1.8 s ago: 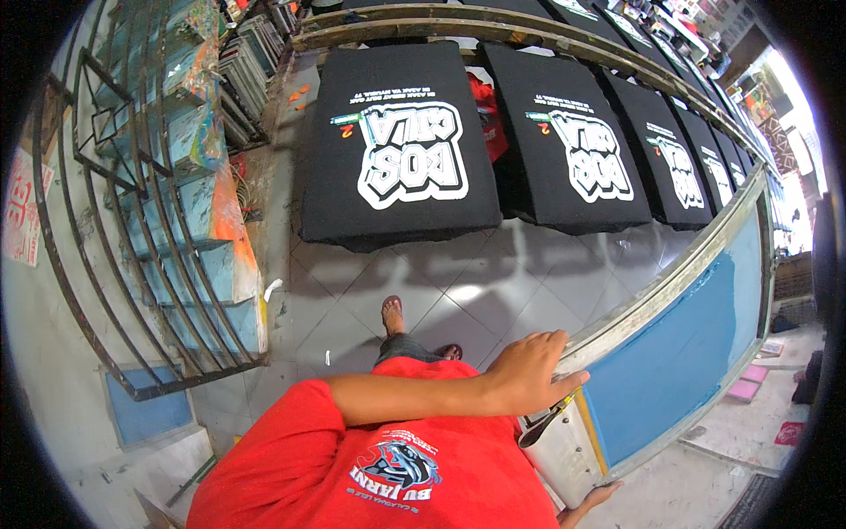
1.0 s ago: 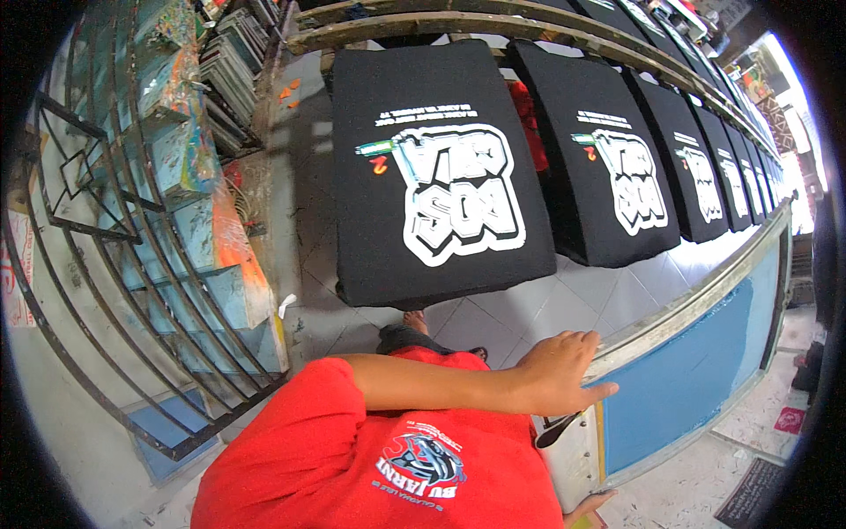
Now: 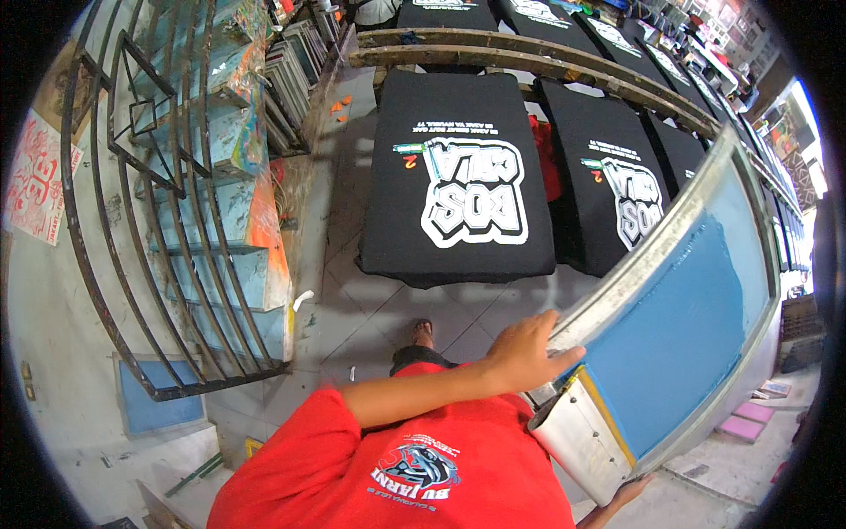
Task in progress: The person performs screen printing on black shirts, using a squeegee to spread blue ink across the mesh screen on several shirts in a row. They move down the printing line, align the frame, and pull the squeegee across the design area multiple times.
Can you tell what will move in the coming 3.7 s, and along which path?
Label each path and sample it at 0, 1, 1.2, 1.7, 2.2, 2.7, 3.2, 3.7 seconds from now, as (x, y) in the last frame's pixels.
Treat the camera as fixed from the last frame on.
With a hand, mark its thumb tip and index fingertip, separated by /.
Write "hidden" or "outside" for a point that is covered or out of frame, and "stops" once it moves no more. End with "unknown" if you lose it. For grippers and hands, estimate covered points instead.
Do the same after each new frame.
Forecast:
metal screen printing frame with blue ink and squeegee: (668, 324) (465, 157) (454, 148) (451, 140) (455, 141) (456, 143) stops
left hand: (576, 352)/(554, 326) (344, 244)/(348, 258) (340, 232)/(344, 247) (345, 219)/(346, 236) (349, 220)/(348, 235) (345, 220)/(342, 233) (323, 127)/(374, 118) unknown
right hand: (654, 472)/(647, 465) (594, 250)/(578, 271) (580, 232)/(568, 255) (571, 217)/(560, 238) (570, 222)/(559, 241) (571, 226)/(556, 242) (593, 263)/(586, 258) (571, 355)/(563, 347)

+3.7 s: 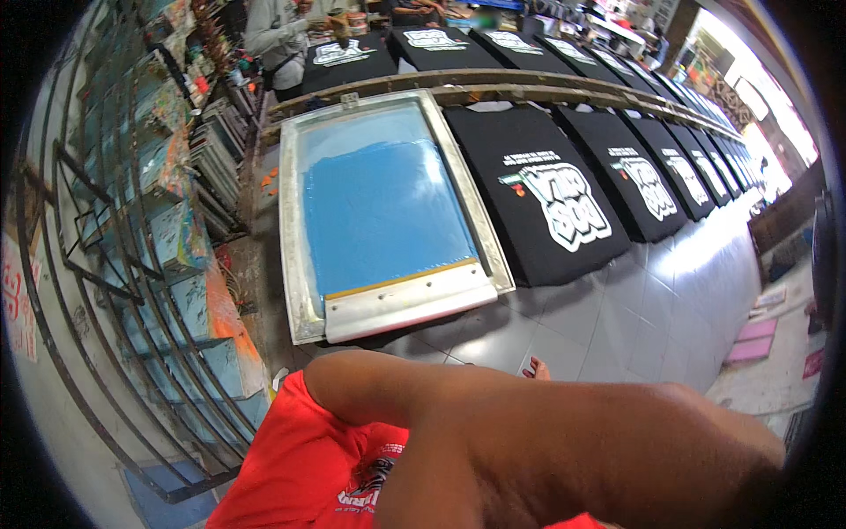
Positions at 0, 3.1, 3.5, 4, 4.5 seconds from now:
right hand: (542, 364)/(532, 358) (554, 444)/(555, 444) (547, 451)/(547, 452) (548, 440)/(550, 439) (544, 333)/(534, 327)

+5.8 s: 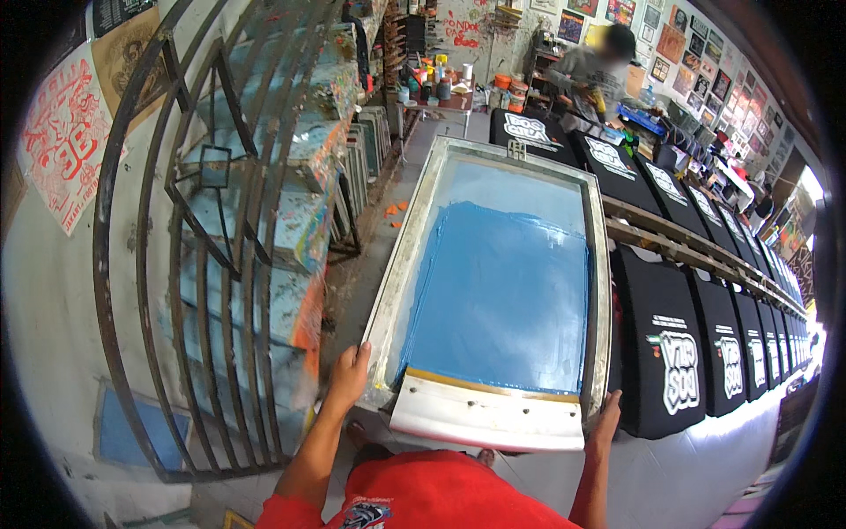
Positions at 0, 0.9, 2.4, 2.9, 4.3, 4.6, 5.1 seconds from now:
metal screen printing frame with blue ink and squeegee: (502, 278) (422, 141) (491, 80) (503, 75) (521, 69) (514, 67) (497, 69)
left hand: (365, 344)/(364, 360) (323, 182)/(321, 201) (436, 80)/(433, 90) (459, 75)/(454, 83) (493, 73)/(491, 79) (490, 73)/(489, 78) (482, 77)/(482, 81)
right hand: (620, 390)/(594, 393) (536, 222)/(518, 235) (548, 125)/(541, 137) (541, 109)/(538, 121) (556, 85)/(554, 92) (547, 81)/(546, 86) (532, 83)/(531, 87)

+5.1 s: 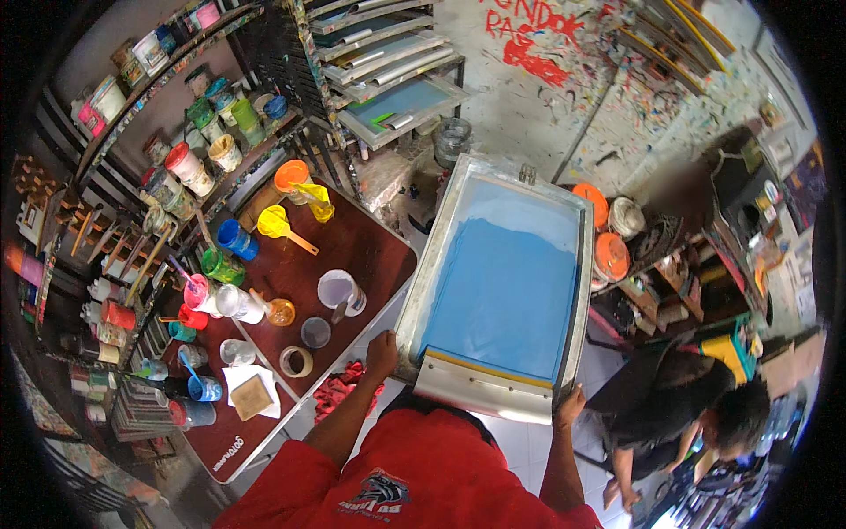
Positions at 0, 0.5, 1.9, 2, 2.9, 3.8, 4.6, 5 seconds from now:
metal screen printing frame with blue ink and squeegee: (505, 283) (484, 220) (431, 169) (431, 169) (430, 163) (426, 164) (419, 173) (420, 174)
left hand: (392, 332)/(393, 337) (415, 298)/(415, 304) (400, 238)/(405, 248) (400, 237)/(404, 247) (386, 236)/(389, 244) (357, 255)/(362, 259) (348, 269)/(354, 270) (350, 262)/(354, 266)
right hand: (579, 384)/(567, 393) (577, 277)/(572, 287) (519, 184)/(518, 183) (518, 184)/(517, 183) (501, 151)/(500, 158) (502, 151)/(498, 159) (504, 166)/(500, 171) (505, 172)/(501, 176)

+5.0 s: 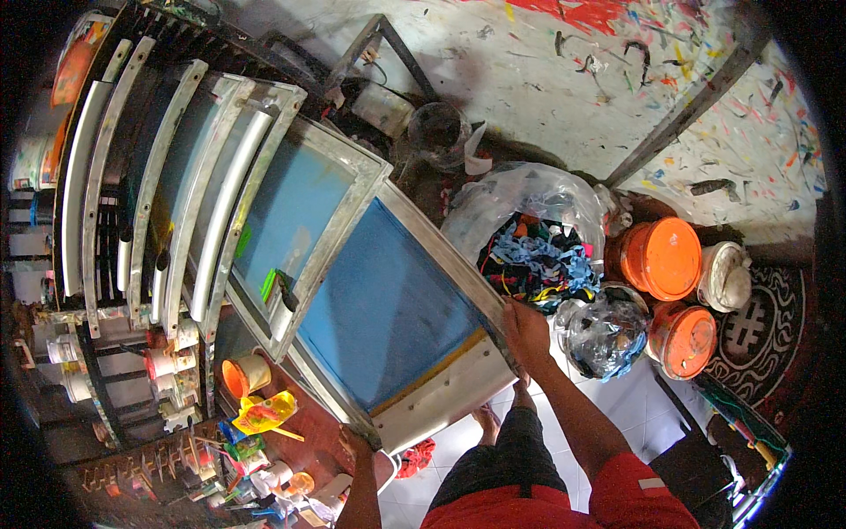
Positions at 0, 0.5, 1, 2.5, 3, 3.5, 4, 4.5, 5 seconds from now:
metal screen printing frame with blue ink and squeegee: (377, 302) (385, 302) (385, 294) (366, 264) (356, 286) (356, 275) (354, 276) (343, 280) (343, 280)
left hand: (339, 426)/(347, 419) (341, 425)/(351, 418) (351, 419)/(360, 416) (333, 389)/(345, 379) (315, 382)/(324, 372) (308, 371)/(316, 360) (304, 368)/(311, 357) (314, 375)/(327, 365) (450, 441)/(456, 437)
right hand: (508, 308)/(506, 300) (513, 326)/(512, 314) (512, 297)/(510, 290) (481, 226)/(472, 220) (455, 218)/(448, 211) (439, 193)/(436, 190) (430, 190)/(427, 185) (487, 207)/(485, 203) (565, 390)/(569, 383)

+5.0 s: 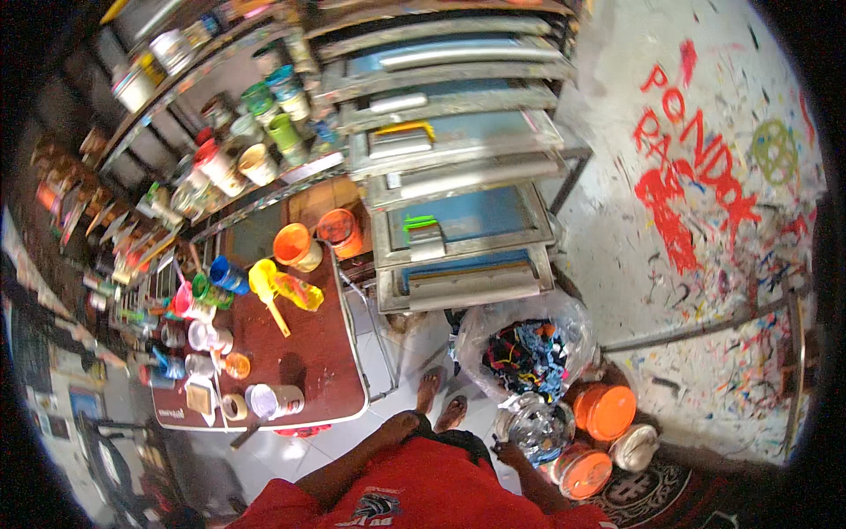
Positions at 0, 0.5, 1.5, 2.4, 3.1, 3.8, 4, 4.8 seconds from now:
left hand: (415, 418)/(415, 419) (352, 456)/(353, 455) (328, 469)/(333, 470) (347, 476)/(348, 476) (345, 471)/(347, 472) (336, 466)/(338, 467) (340, 466)/(342, 468) (348, 469)/(351, 471)
right hand: (486, 450)/(489, 448) (488, 416)/(490, 409) (450, 412)/(456, 404) (447, 394)/(456, 389) (451, 394)/(453, 388) (453, 401)/(461, 393) (446, 398)/(454, 391) (454, 385)/(459, 380)

